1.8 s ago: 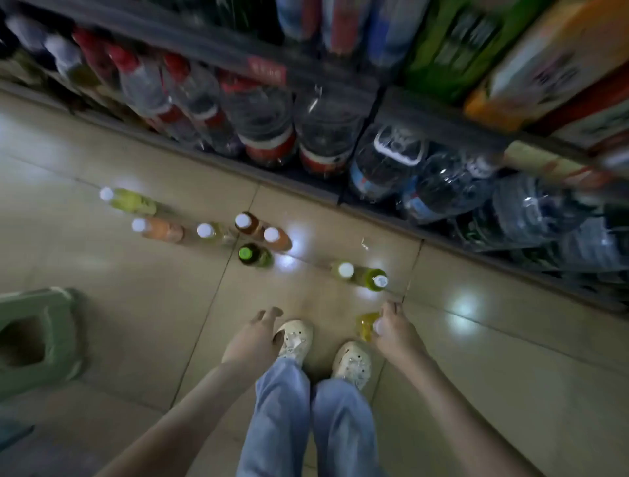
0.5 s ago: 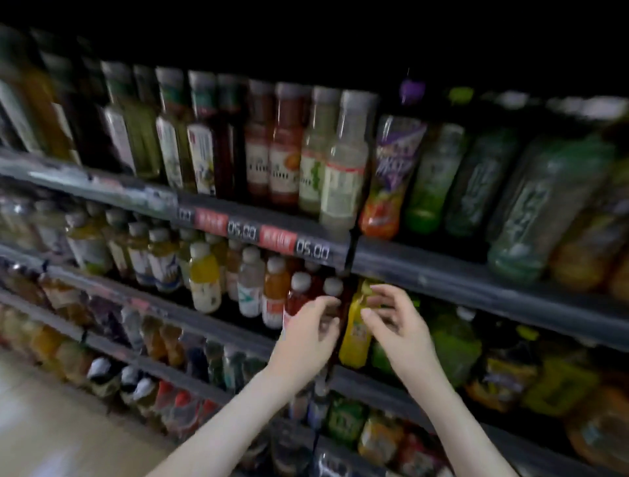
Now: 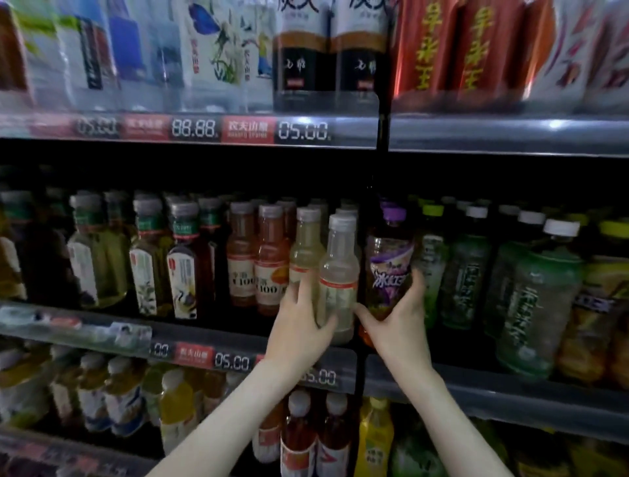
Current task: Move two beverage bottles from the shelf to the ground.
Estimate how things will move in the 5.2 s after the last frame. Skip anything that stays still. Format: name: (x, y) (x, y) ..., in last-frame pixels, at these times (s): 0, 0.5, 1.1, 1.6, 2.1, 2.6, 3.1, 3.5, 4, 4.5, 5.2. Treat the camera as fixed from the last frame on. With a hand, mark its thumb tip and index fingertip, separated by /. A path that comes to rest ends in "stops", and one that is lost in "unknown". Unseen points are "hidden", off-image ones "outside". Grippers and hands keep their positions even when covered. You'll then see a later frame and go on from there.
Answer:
yellow vitamin water bottle: (177, 411) (177, 411) (177, 411) (177, 411) (177, 411) (177, 411) (173, 407) (179, 404) (171, 393) (169, 405) (169, 405)
cloudy white C100 bottle: (338, 277) (340, 275) (346, 288) stops
left hand: (339, 307)/(311, 260) (356, 302)/(315, 253) (272, 333)/(268, 302) (146, 389)/(146, 346) (70, 415)/(85, 377) (89, 441)/(107, 402) (133, 446)/(144, 406) (146, 447)/(156, 403) (176, 435)/(174, 382) (163, 453)/(165, 410) outside
right hand: (353, 305)/(407, 261) (365, 301)/(395, 287) (339, 320)/(380, 267) (226, 384)/(239, 328) (159, 419)/(178, 375) (153, 428)/(196, 389) (144, 430)/(176, 420) (157, 428)/(188, 419) (217, 441)/(229, 389) (226, 446)/(225, 395) outside

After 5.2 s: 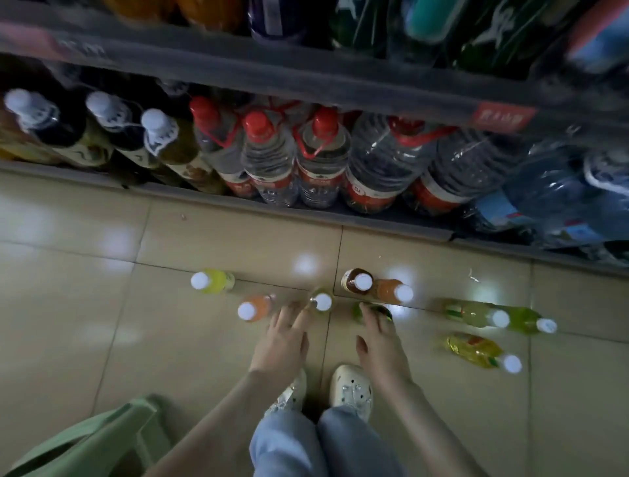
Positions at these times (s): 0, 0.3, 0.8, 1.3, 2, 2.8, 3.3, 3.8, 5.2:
pale green C100 bottle: (479, 315) (479, 315) (479, 315) (495, 327) hidden hidden hidden hidden hidden
left hand: (300, 337)/(313, 302) (321, 314)/(328, 291) (411, 311)/(430, 293) (458, 346)/(469, 297) unknown
right hand: (358, 337)/(362, 300) (336, 317)/(338, 285) (477, 312)/(499, 296) (509, 324)/(521, 316) unknown

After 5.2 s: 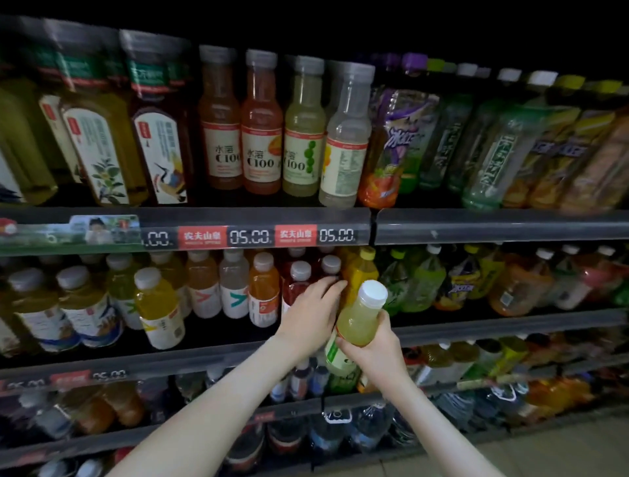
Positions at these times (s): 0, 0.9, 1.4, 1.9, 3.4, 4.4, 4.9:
pale green C100 bottle: (355, 328) (337, 157) (268, 128) (294, 139) hidden hidden (316, 146)
orange-pink C100 bottle: outside outside outside outside outside (223, 462) (199, 279)
left hand: (332, 302)/(342, 274) (231, 217)/(237, 175) (283, 179)/(252, 126) (313, 174)/(273, 147) outside outside/(205, 452) (211, 299)/(187, 245)
right hand: (336, 336)/(363, 310) (289, 183)/(344, 143) (297, 126)/(318, 96) (329, 175)/(361, 108) outside (208, 463)/(213, 429) (155, 351)/(173, 294)

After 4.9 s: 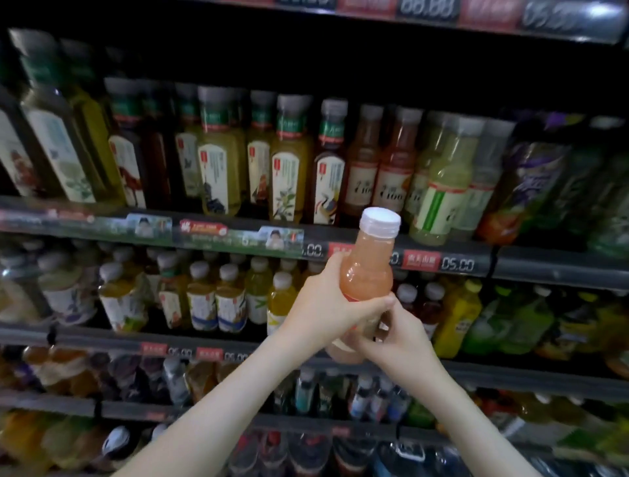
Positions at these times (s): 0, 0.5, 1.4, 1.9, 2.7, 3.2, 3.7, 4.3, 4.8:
orange-pink C100 bottle: (364, 283) (427, 182) (387, 177) (365, 165) stops
peach vitamin water bottle: outside outside outside outside outside outside outside (237, 427) (331, 365)
left hand: (394, 299)/(366, 255) (368, 184)/(371, 155) (346, 206)/(331, 145) (329, 223)/(317, 183) outside outside outside (241, 459)/(243, 409) (293, 380)/(292, 337)
right hand: (339, 332)/(356, 291) (392, 210)/(415, 187) (363, 209)/(384, 181) (357, 223)/(372, 191) outside outside outside (217, 435)/(272, 356) (317, 365)/(361, 325)

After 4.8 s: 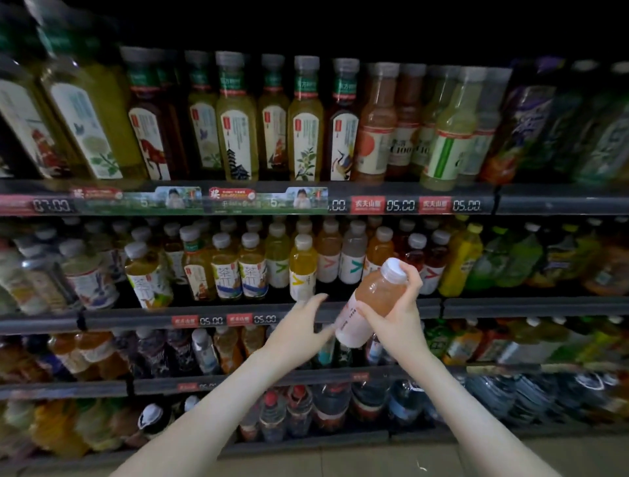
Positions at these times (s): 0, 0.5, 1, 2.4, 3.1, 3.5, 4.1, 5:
peach vitamin water bottle: (370, 303) (358, 266) (330, 262) hidden (330, 268) stops
tea bottle with yellow fruit on white label: outside outside outside outside (321, 363) (344, 266) (317, 175) (238, 256)
left hand: (338, 321)/(328, 287) (317, 283)/(290, 251) (313, 289)/(297, 257) outside (335, 375)/(318, 345) (366, 288)/(340, 245) (324, 208)/(294, 183) (224, 268)/(245, 262)
right hand: (358, 304)/(397, 261) (346, 271)/(368, 242) (320, 276)/(342, 242) outside (306, 369)/(317, 332) (339, 242)/(343, 227) (296, 174)/(321, 158) (230, 236)/(237, 236)

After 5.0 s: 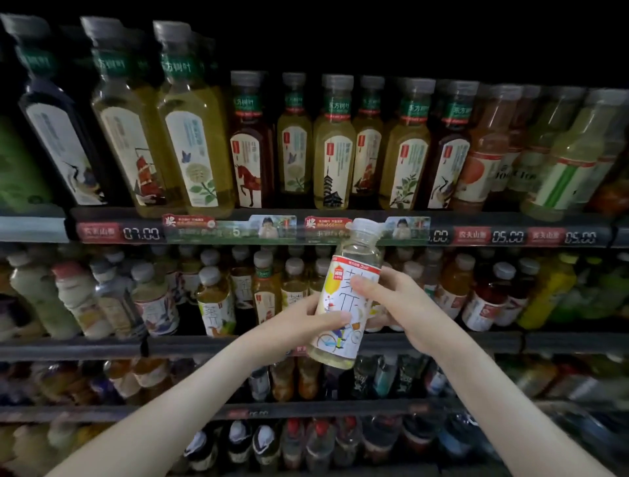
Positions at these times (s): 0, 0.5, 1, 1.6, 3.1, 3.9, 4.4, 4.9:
tea bottle with yellow fruit on white label: (347, 295) (292, 369) (177, 350) (77, 316) (109, 304) (194, 302) (222, 307) (206, 295)
left hand: (353, 315)/(356, 302) (304, 391)/(284, 359) (215, 371)/(207, 341) (112, 302)/(114, 268) (131, 318)/(153, 290) (224, 293)/(207, 261) (214, 307)/(205, 273) (222, 300)/(216, 265)
right hand: (350, 277)/(347, 274) (294, 356)/(294, 325) (214, 356)/(231, 322) (152, 330)/(182, 297) (176, 320)/(206, 289) (239, 316)/(267, 289) (257, 318)/(282, 294) (238, 310)/(263, 284)

